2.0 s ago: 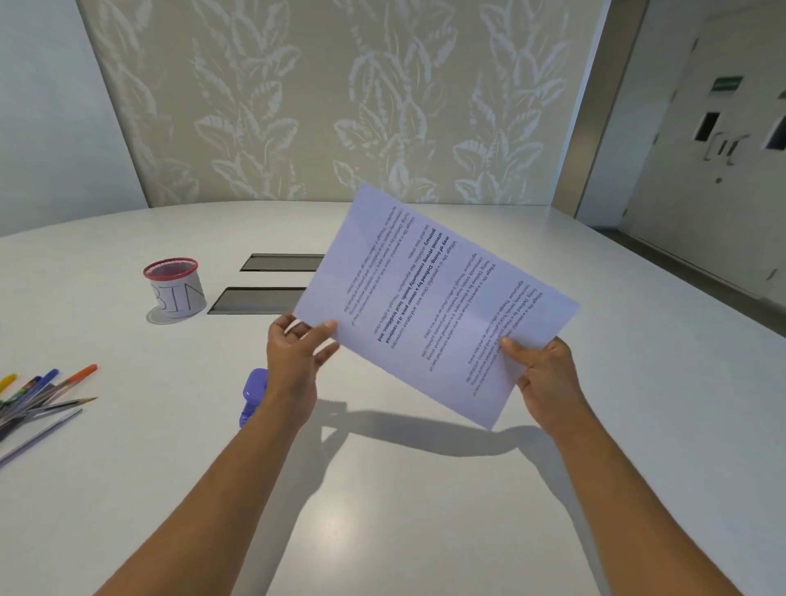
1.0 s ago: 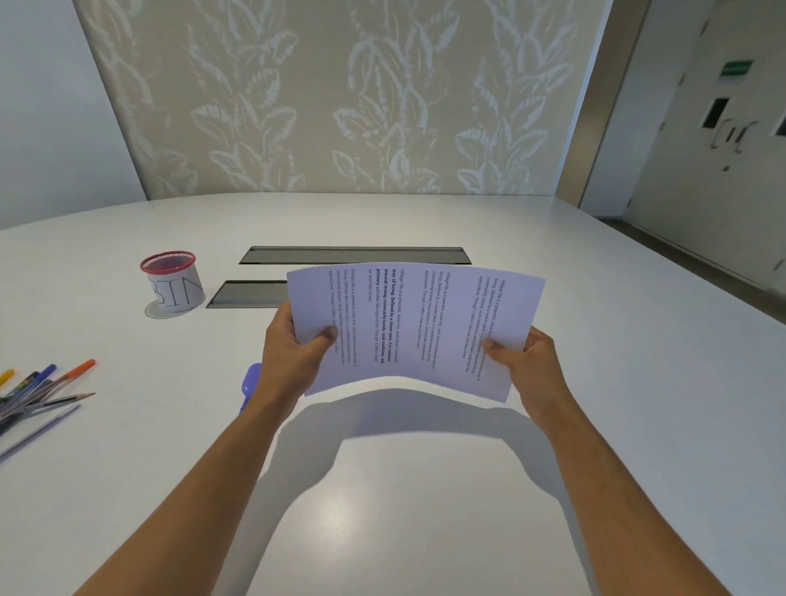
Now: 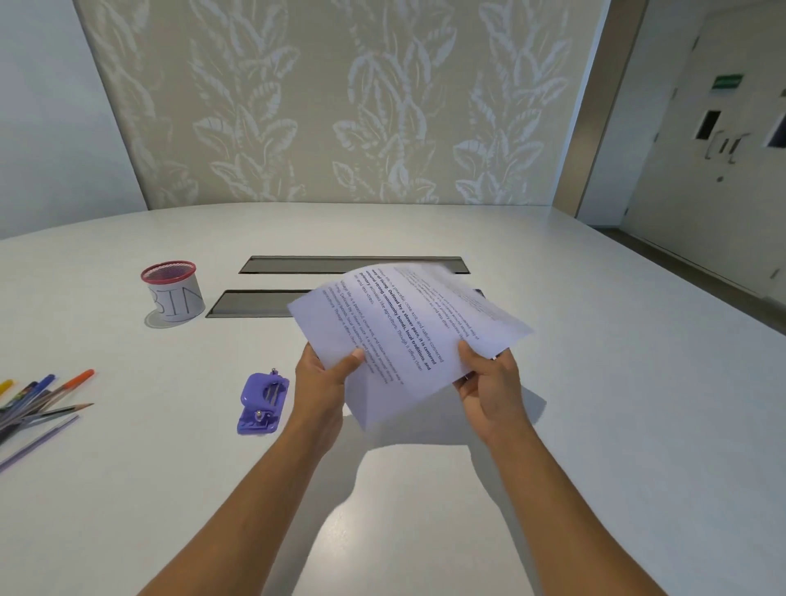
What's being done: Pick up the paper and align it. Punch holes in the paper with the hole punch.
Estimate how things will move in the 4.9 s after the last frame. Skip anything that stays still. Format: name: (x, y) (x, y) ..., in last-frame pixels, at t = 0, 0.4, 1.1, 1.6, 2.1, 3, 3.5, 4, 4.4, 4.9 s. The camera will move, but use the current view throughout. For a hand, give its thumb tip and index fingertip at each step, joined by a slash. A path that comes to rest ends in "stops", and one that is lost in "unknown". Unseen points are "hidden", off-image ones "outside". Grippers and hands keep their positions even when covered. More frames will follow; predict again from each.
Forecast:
printed white paper: (405, 329) (423, 346) (402, 306) (397, 319) (393, 317) (372, 382) (356, 404) (343, 409) (335, 409) (335, 411)
purple hole punch: (263, 402) (263, 402) (263, 402) (263, 402) (263, 402) (263, 402) (249, 402) (245, 403) (249, 400) (252, 402)
left hand: (363, 355)/(348, 332) (331, 345)/(327, 333) (355, 309)/(344, 291) (354, 332)/(342, 322) (346, 343)/(337, 327) (265, 345)/(258, 348) (264, 378)/(256, 380) (266, 379)/(255, 380) (267, 379)/(257, 379) (266, 361)/(251, 376)
right hand: (456, 344)/(469, 318) (471, 335)/(474, 305) (448, 316)/(455, 277) (438, 346)/(437, 320) (431, 357)/(433, 333) (413, 370)/(414, 353) (394, 385)/(394, 371) (380, 392)/(377, 377) (371, 389)/(367, 376) (371, 388)/(366, 376)

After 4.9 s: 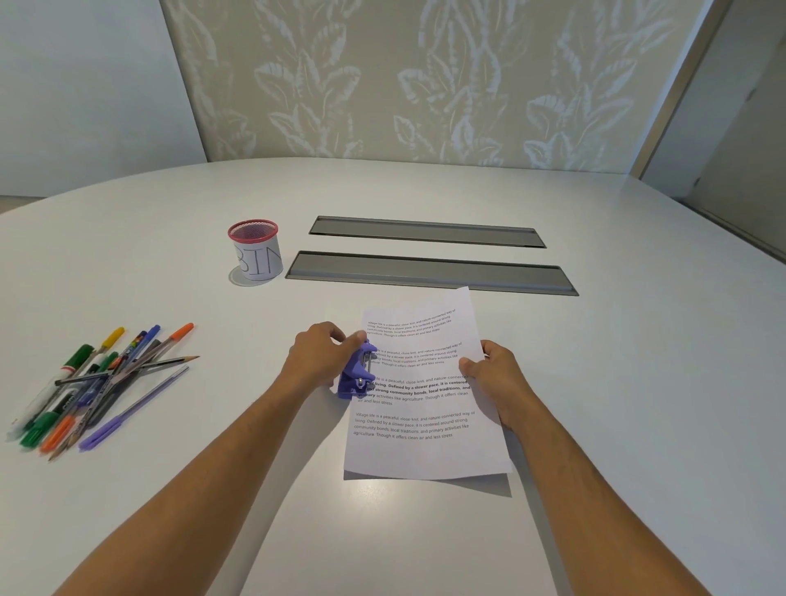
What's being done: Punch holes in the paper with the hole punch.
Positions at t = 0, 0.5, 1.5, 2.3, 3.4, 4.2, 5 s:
printed white paper: (422, 383) (422, 384) (422, 384) (425, 383) (510, 313) (547, 303) (571, 263)
purple hole punch: (356, 371) (356, 370) (355, 370) (358, 371) (385, 380) stops
left hand: (360, 330)/(342, 343) (358, 321)/(349, 312) (346, 327)/(342, 314) (349, 327)/(350, 320) (475, 286)/(454, 258) (501, 318)/(488, 296) (544, 316)/(515, 292)
right hand: (460, 364)/(455, 352) (461, 365)/(454, 352) (460, 365)/(453, 349) (463, 363)/(457, 349) (566, 312)/(570, 296) (578, 340)/(586, 323) (624, 344)/(639, 316)

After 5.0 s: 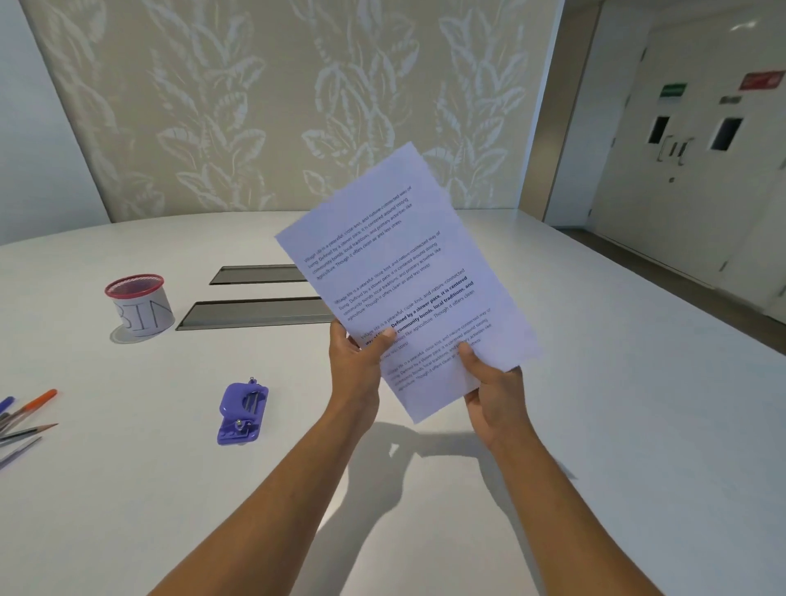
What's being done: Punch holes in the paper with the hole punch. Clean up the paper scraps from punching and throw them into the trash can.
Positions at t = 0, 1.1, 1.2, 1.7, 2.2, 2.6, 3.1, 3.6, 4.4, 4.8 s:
printed white paper: (409, 283) (404, 357) (404, 354) (406, 351) (424, 317) (398, 309) (422, 336) (445, 380) (451, 373) (448, 372)
left hand: (393, 333)/(368, 314) (326, 353)/(317, 331) (328, 346)/(317, 325) (327, 351)/(314, 336) (334, 343)/(322, 334) (376, 345)/(361, 318) (386, 339)/(377, 314) (409, 375)/(399, 353) (406, 376)/(402, 375) (408, 373)/(407, 376)
right hand: (460, 348)/(471, 322) (469, 359)/(473, 344) (470, 353)/(474, 340) (470, 365)/(474, 350) (480, 355)/(484, 336) (458, 361)/(464, 340) (502, 363)/(506, 348) (511, 398)/(514, 387) (518, 387)/(518, 376) (517, 389)/(519, 380)

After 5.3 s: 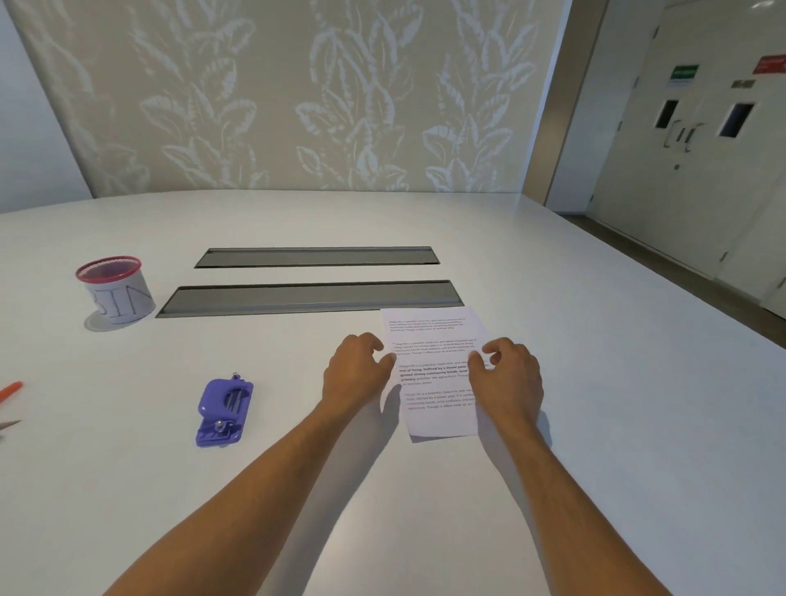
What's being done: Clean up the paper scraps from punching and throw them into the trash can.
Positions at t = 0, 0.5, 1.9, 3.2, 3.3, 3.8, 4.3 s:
purple hole punch: (225, 410) (225, 410) (142, 418) (129, 410) stops
left hand: (392, 351)/(378, 345) (250, 354)/(242, 353) (154, 386)/(152, 390) (223, 380)/(223, 384) (229, 385)/(224, 383) (236, 381)/(232, 385) (282, 383)/(283, 384)
right hand: (476, 351)/(487, 349) (320, 385)/(329, 374) (280, 404)/(289, 400) (278, 402)/(291, 388) (278, 404)/(291, 387) (289, 364)/(292, 361) (325, 359)/(273, 355)

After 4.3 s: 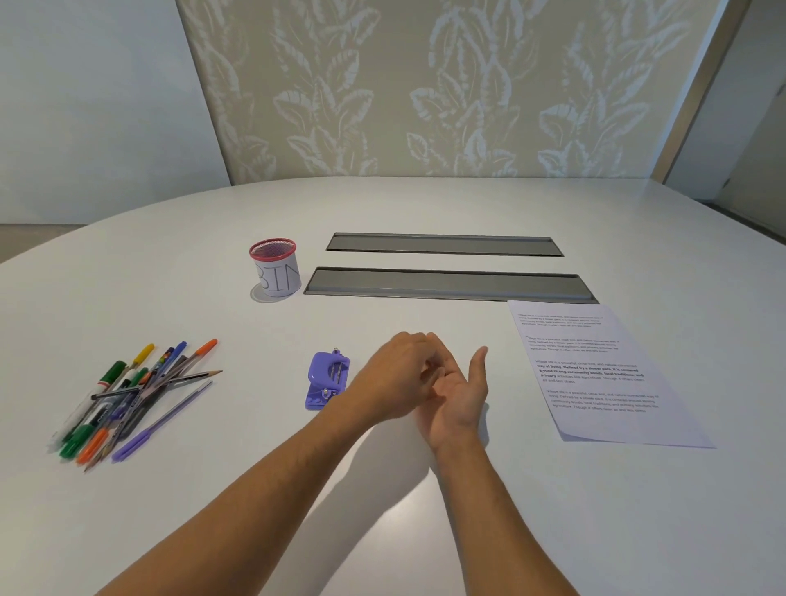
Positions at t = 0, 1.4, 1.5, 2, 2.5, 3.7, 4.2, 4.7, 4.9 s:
tiny white paper scraps: hidden (444, 387) (444, 387) (438, 389) hidden (426, 394) (399, 332) (333, 253) (314, 239)
left hand: (442, 365)/(441, 366) (365, 397)/(371, 400) (363, 396)/(369, 400) (391, 385)/(392, 386) (444, 367)/(446, 363) (299, 326)/(300, 320) (313, 323)/(310, 313) (313, 321)/(311, 306) (312, 319)/(309, 304)
right hand: (478, 347)/(424, 338) (477, 341)/(426, 339) (477, 342)/(425, 339) (467, 341)/(420, 342) (476, 344)/(425, 336) (457, 344)/(408, 344) (424, 282)/(383, 288) (346, 207)/(314, 222) (321, 191)/(293, 209)

